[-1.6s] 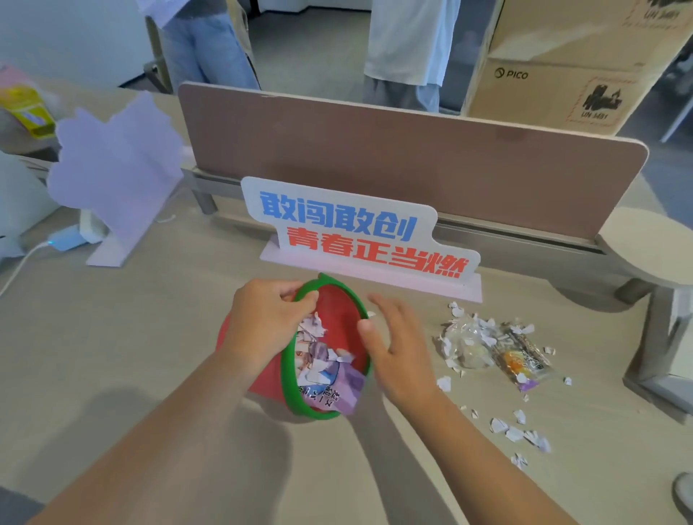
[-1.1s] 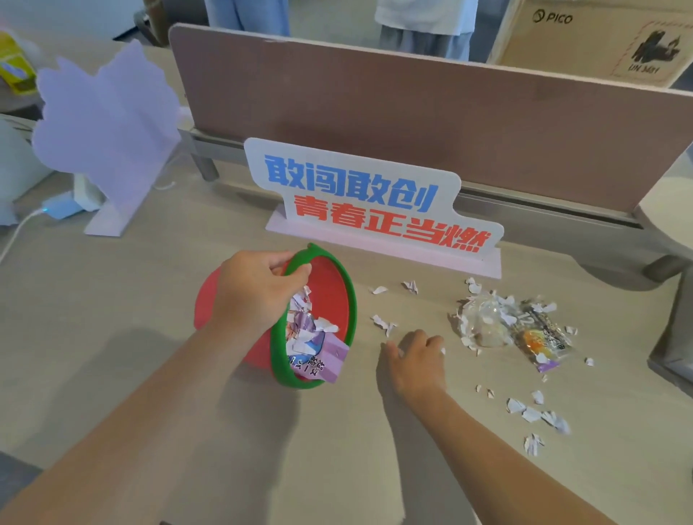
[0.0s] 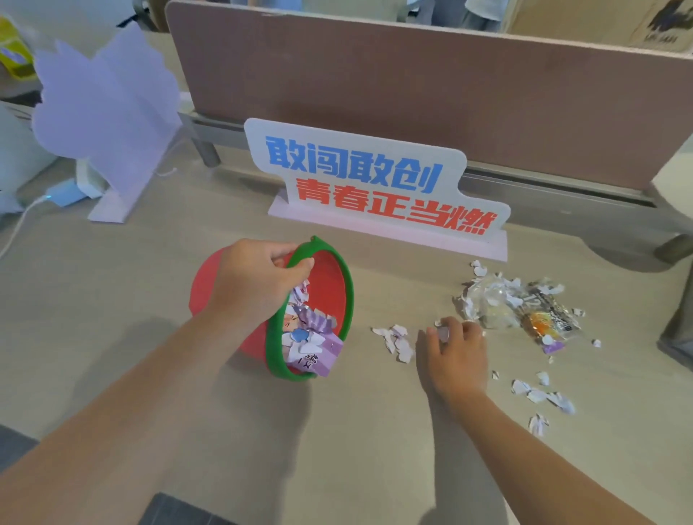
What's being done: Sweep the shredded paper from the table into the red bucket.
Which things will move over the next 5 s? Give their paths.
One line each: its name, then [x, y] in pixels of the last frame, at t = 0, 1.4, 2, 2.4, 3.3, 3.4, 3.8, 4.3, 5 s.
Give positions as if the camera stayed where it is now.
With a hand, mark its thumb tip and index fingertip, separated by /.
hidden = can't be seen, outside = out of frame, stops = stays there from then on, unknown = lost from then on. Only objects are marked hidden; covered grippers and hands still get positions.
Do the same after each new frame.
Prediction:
red bucket with green rim: [281, 308] [253, 329] [247, 327] [243, 323] [294, 339] [313, 340] [387, 346] [403, 334] [402, 335]
bunch of white paper scraps: [394, 341] [278, 321] hidden hidden hidden hidden hidden hidden hidden
bunch of white paper scraps: [541, 397] [541, 397] [541, 397] [541, 397] [541, 397] [541, 397] [545, 399] [497, 353] [431, 313]
purple snack wrapper: [315, 352] [276, 386] [285, 376] [279, 371] [327, 398] [348, 401] [428, 403] [447, 384] [450, 385]
left hand: [313, 257]/[315, 253] [276, 269]/[278, 258] [262, 263]/[264, 256] [255, 260]/[254, 252] [320, 275]/[322, 263] [348, 279]/[349, 269] [430, 287]/[428, 277] [423, 272]/[422, 263] [434, 271]/[440, 265]
right hand: [433, 330]/[441, 326] [270, 312]/[282, 313] [380, 334]/[384, 322] [379, 334]/[379, 339] [391, 351]/[382, 349] [440, 388]/[433, 381] [549, 407]/[573, 417] [485, 355]/[489, 356] [430, 278]/[441, 323]

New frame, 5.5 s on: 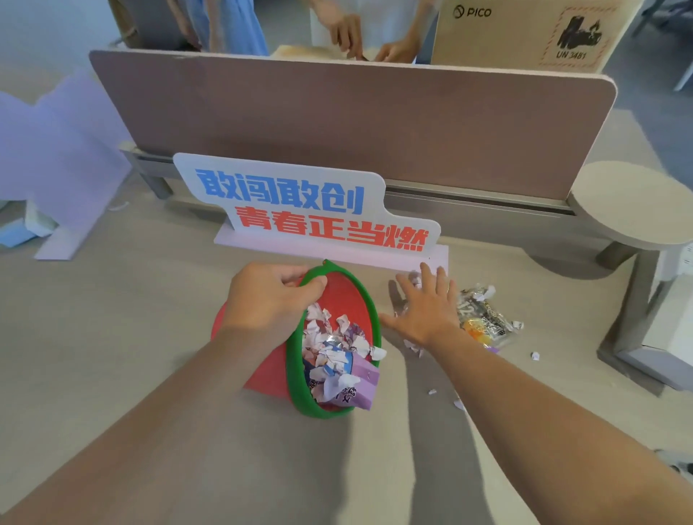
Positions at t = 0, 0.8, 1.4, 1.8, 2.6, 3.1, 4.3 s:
red bucket with green rim: [309, 341] [290, 329] [251, 341] [234, 352] [305, 315] [274, 318] [278, 327]
crumpled clear and orange wrappers: [470, 318] [402, 301] hidden hidden [315, 322] [261, 329] [269, 330]
bunch of white paper scraps: hidden hidden [456, 360] [456, 360] [456, 360] [454, 349] [426, 369]
purple snack wrapper: [356, 382] [339, 367] [304, 366] [322, 341] [351, 303] [314, 345] [306, 370]
left hand: [324, 276]/[323, 269] [303, 258]/[309, 258] [255, 272]/[258, 265] [247, 288]/[250, 274] [244, 287]/[255, 298] [221, 266]/[229, 274] [254, 264]/[264, 270]
right hand: [376, 312]/[400, 275] [391, 246]/[397, 275] [247, 307]/[250, 322] [232, 318]/[239, 309] [531, 366]/[540, 365] [468, 301]/[472, 307] [453, 367]/[452, 358]

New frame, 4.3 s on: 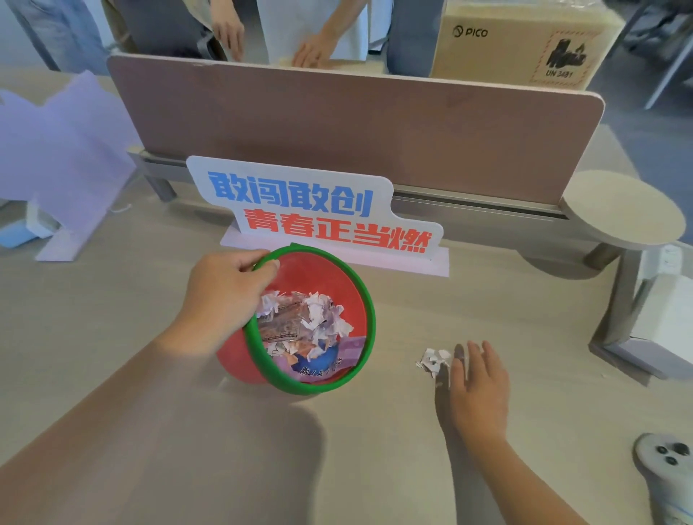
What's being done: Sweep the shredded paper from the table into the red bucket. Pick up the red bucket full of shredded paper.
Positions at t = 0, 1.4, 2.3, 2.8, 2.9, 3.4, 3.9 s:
red bucket with green rim: [302, 319] [306, 322] [348, 330] [345, 328] [344, 328] [331, 327] [300, 349]
crumpled clear and orange wrappers: [292, 323] hidden [344, 326] [343, 326] [341, 327] [330, 328] [294, 363]
bunch of white paper scraps: [435, 362] [293, 310] hidden hidden hidden hidden hidden
purple snack wrapper: [329, 359] [356, 348] [372, 373] [371, 370] [359, 375] [350, 370] [344, 363]
left hand: [279, 259]/[288, 265] [292, 260]/[304, 247] [342, 269]/[346, 257] [338, 267]/[342, 260] [340, 269]/[346, 266] [316, 267]/[320, 255] [244, 305]/[254, 305]
right hand: [459, 360]/[457, 352] [264, 310]/[278, 305] [461, 383]/[454, 380] [403, 312]/[402, 323] [362, 328]/[364, 337] [382, 319]/[385, 301] [376, 316]/[362, 347]

